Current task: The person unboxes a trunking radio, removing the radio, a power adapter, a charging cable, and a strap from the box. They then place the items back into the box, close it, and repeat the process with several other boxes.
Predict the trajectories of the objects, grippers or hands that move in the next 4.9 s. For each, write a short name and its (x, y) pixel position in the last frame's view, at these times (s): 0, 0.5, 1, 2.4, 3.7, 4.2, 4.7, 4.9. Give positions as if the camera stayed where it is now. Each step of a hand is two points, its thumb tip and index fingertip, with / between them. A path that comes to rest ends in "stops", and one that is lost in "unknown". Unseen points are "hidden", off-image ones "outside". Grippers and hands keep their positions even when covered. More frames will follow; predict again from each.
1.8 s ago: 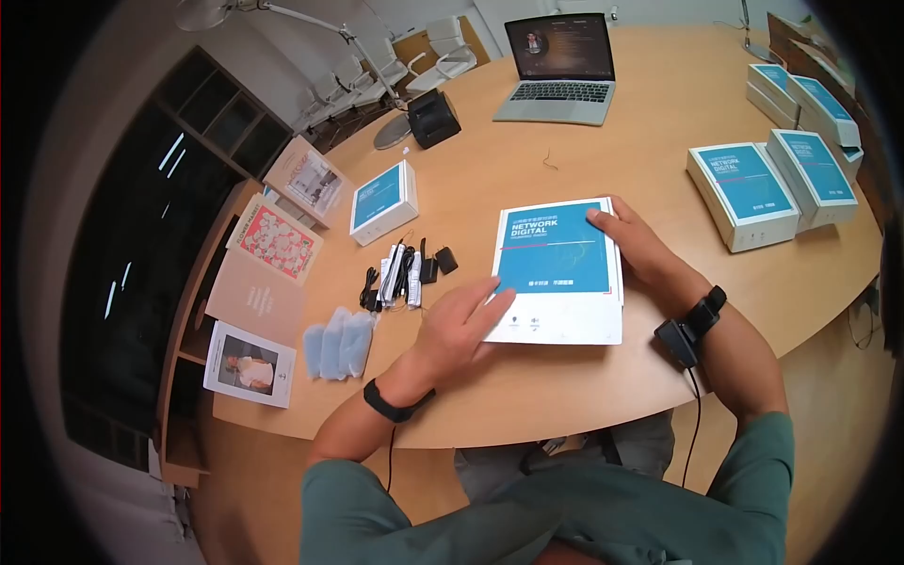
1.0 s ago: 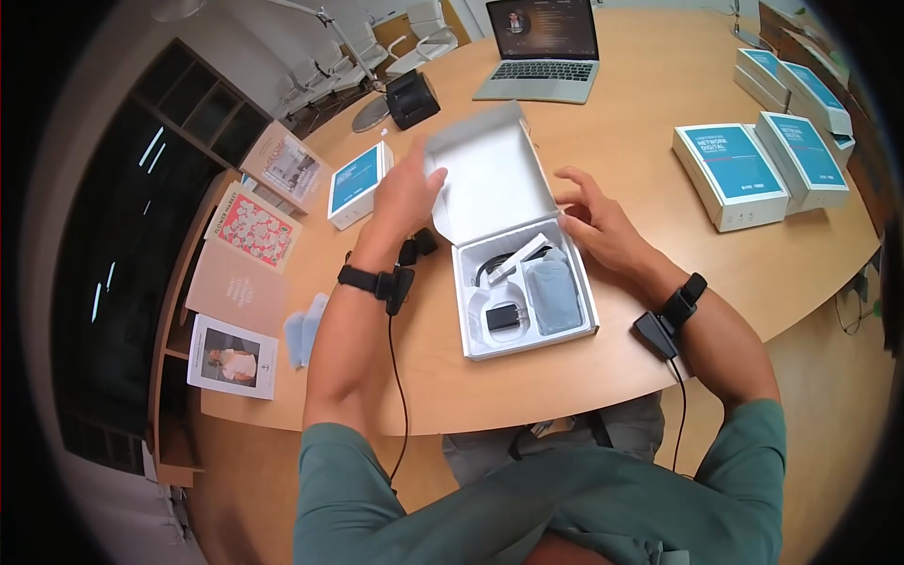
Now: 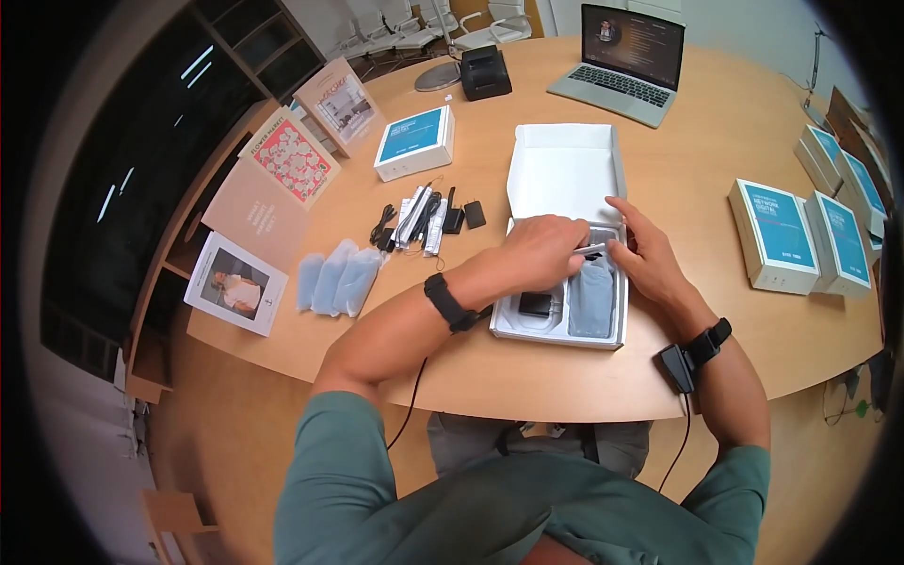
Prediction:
slim white accessory packet: (590, 249) (425, 196) (416, 212) stops
bundled black charging cable: (591, 259) (591, 259) (593, 255) (433, 216) stops
black power adapter: (535, 304) (535, 304) (535, 304) (535, 304) (541, 296) (386, 213) (390, 210) (392, 209)
left hand: (578, 257)/(571, 251) (418, 198)/(408, 184) (542, 264)/(549, 250) (541, 260)/(548, 252) (529, 311)/(529, 294) (381, 218)/(370, 216) (484, 224)/(482, 217) (591, 286)/(594, 257)

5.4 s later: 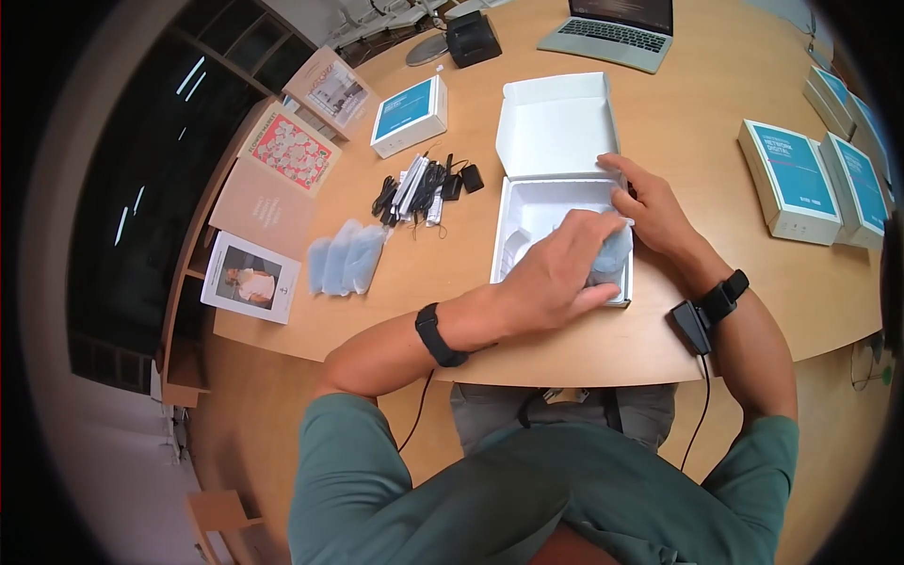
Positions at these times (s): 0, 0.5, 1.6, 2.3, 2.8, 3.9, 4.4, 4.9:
radio in translucent sleeve: (610, 254) (400, 259) (385, 252) stops
white molded plastic tray: (544, 226) (544, 226) (544, 226) (544, 226) (565, 216) (561, 241) stops
left hand: (611, 290)/(615, 235) (411, 244)/(409, 223) (503, 153)/(512, 148) (530, 263)/(528, 244) (515, 256)/(509, 247) (534, 256)/(537, 231) (475, 139)/(492, 131) (490, 188)/(494, 149)
right hand: (618, 193)/(604, 162) (618, 193)/(603, 162) (612, 186)/(626, 129) (618, 182)/(616, 140) (621, 175)/(614, 140) (619, 176)/(615, 140) (614, 181)/(607, 141) (619, 190)/(607, 144)

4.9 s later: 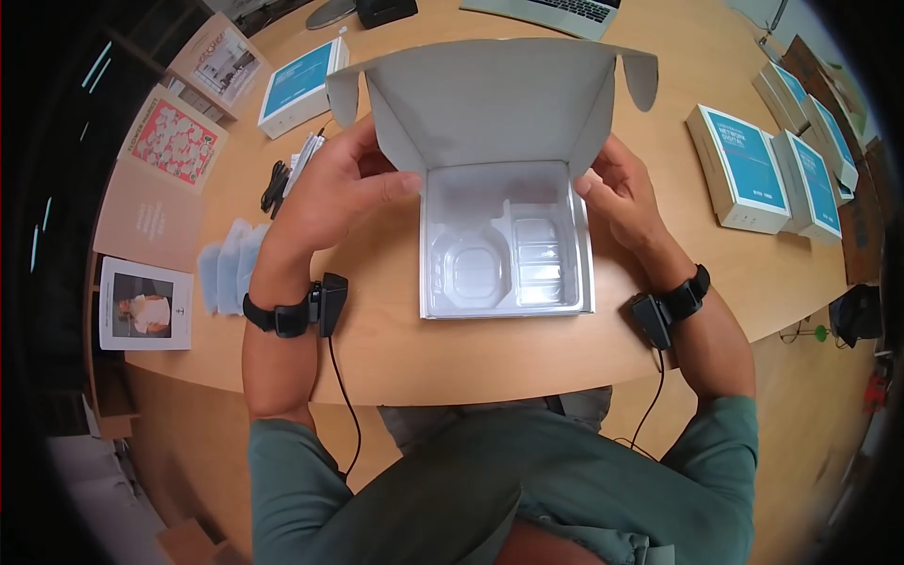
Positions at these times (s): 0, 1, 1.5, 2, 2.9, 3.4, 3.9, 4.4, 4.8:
blue and white cardboard radio box: (506, 233) (507, 203) (519, 210) (504, 187) (509, 191) (530, 189) (505, 164) (518, 142) (508, 150)
left hand: (417, 180)/(418, 126) (422, 192)/(439, 146) (453, 214)/(445, 183) (428, 150)/(446, 127) (509, 279)/(548, 256) (473, 255)/(516, 226) (516, 250)/(569, 231) (389, 143)/(398, 86) (365, 115)/(380, 86)
right hand: (579, 180)/(561, 122) (585, 161)/(564, 137) (579, 152)/(573, 121) (596, 158)/(577, 104) (571, 209)/(561, 160) (573, 210)/(564, 158) (577, 202)/(557, 151) (573, 199)/(601, 122) (578, 208)/(603, 119)

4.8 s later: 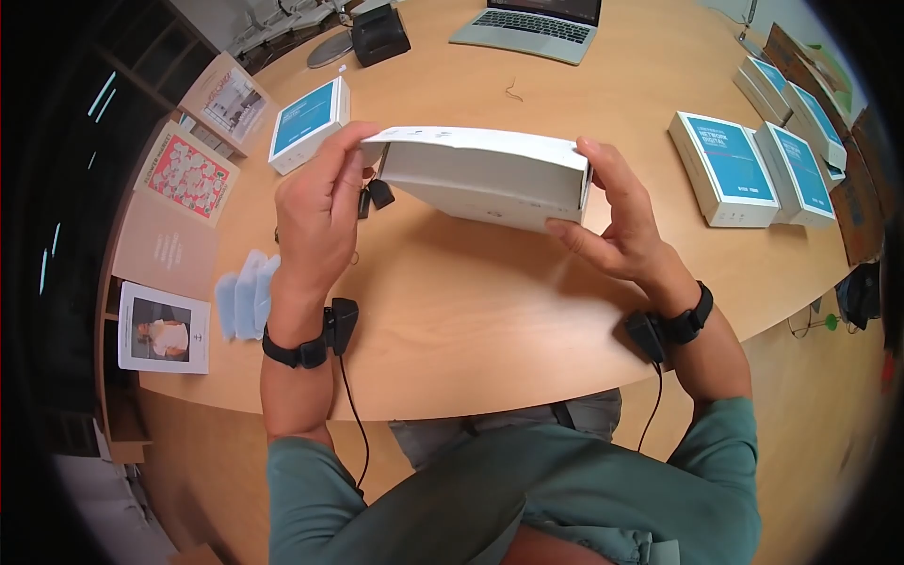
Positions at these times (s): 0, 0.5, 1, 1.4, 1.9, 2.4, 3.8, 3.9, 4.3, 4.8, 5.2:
blue and white cardboard radio box: (483, 178) (475, 183) (477, 180) (486, 178) (485, 171) (496, 165) (739, 149) stops
blue and white cardboard radio box: (309, 123) (309, 123) (309, 123) (309, 123) (309, 123) (309, 123) (309, 123) (309, 123) (309, 123) (316, 117) (414, 99)
left hand: (362, 155)/(373, 129) (351, 150)/(352, 125) (350, 154)/(352, 129) (382, 163)/(381, 149) (410, 233)/(419, 193) (456, 249)/(454, 187) (469, 278)/(468, 245) (469, 278)/(469, 244) (452, 257)/(456, 221) (315, 139)/(296, 122) (405, 161)/(398, 106)
right hand: (556, 224)/(565, 140) (551, 234)/(557, 152) (552, 229)/(563, 143) (555, 227)/(563, 147) (589, 202)/(534, 164) (556, 168)/(550, 153) (715, 192)/(733, 158) (717, 189)/(734, 157) (545, 215)/(551, 193) (540, 210)/(541, 199) (546, 206)/(545, 198)

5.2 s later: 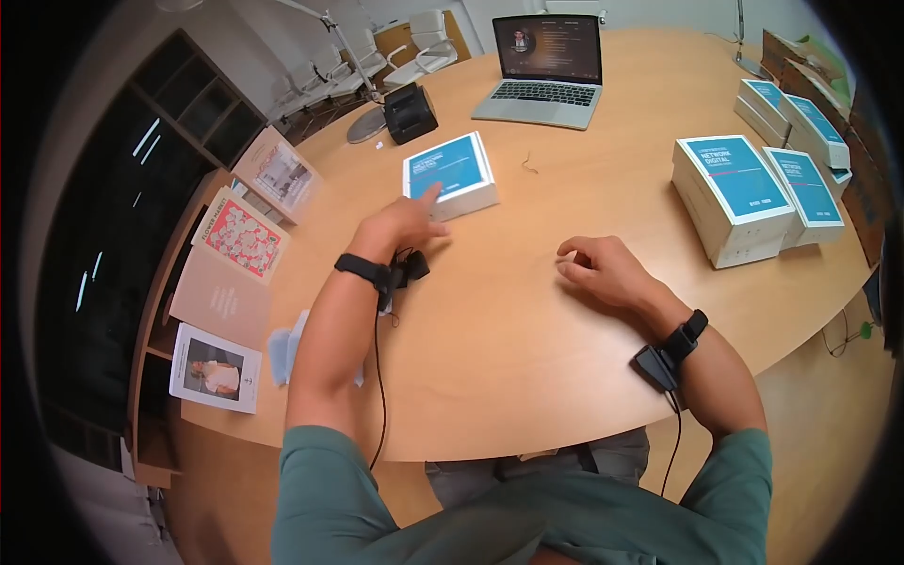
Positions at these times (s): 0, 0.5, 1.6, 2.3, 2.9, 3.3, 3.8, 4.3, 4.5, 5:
blue and white cardboard radio box: (449, 177) (493, 246) (495, 264) (493, 289) (487, 311) (496, 311) (495, 316) (488, 322) stops
bundled black charging cable: hidden hidden hidden (422, 307) (422, 307) (422, 307) (461, 301) (376, 257) (357, 260) (362, 283)
black strap with slim white packet: hidden hidden hidden hidden (492, 293) (492, 293) (492, 293) (492, 293) (492, 293) (475, 304)
left hand: (445, 234)/(435, 184) (488, 346)/(492, 283) (469, 312)/(467, 262) (387, 266)/(372, 246) (391, 243)/(376, 227) (446, 282)/(438, 250) (472, 306)/(478, 289) (393, 259)/(385, 249) (362, 268)/(351, 264) (470, 304)/(474, 291)
right hand: (564, 267)/(564, 260) (555, 262)/(552, 217) (551, 259)/(549, 225) (555, 276)/(553, 235) (549, 311)/(522, 273) (550, 291)/(547, 226) (544, 292)/(542, 245) (539, 297)/(539, 248) stops

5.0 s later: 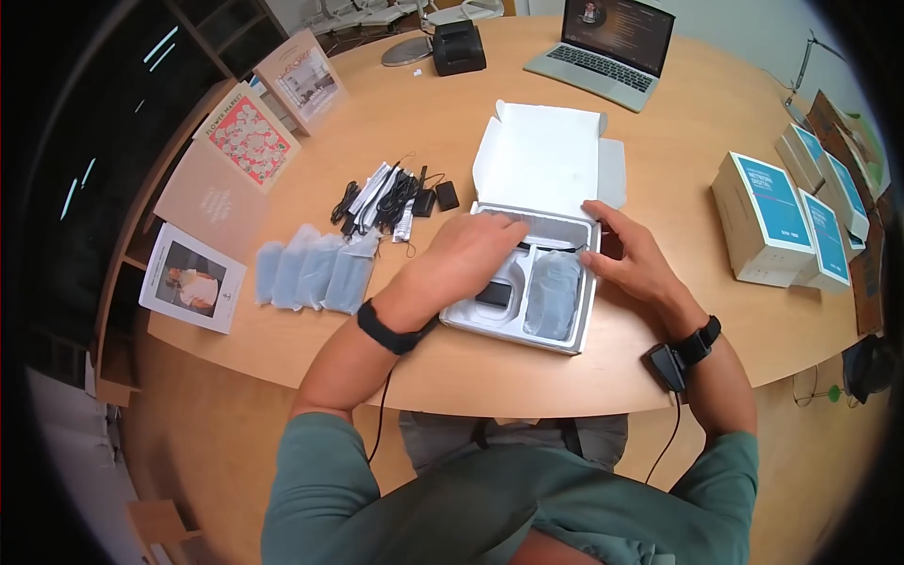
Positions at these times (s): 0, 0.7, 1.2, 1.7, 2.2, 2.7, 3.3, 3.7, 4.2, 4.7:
black strap with slim white packet: (540, 244) (440, 154) (417, 184) stops
black power adapter: (494, 294) (494, 294) (494, 294) (494, 294) (472, 228) (325, 206) stops
radio in translucent sleeve: (552, 295) (552, 295) (552, 295) (552, 295) (552, 295) (552, 295) (560, 304) (568, 312) (390, 294) (393, 281)
left hand: (507, 247)/(514, 235) (428, 184)/(417, 183) (402, 190)/(391, 195) (424, 196)/(417, 191) (470, 245)/(473, 214) (325, 209)/(313, 206) (552, 305)/(554, 262) (567, 341)/(588, 278) (394, 283)/(401, 249) (394, 292)/(393, 251)

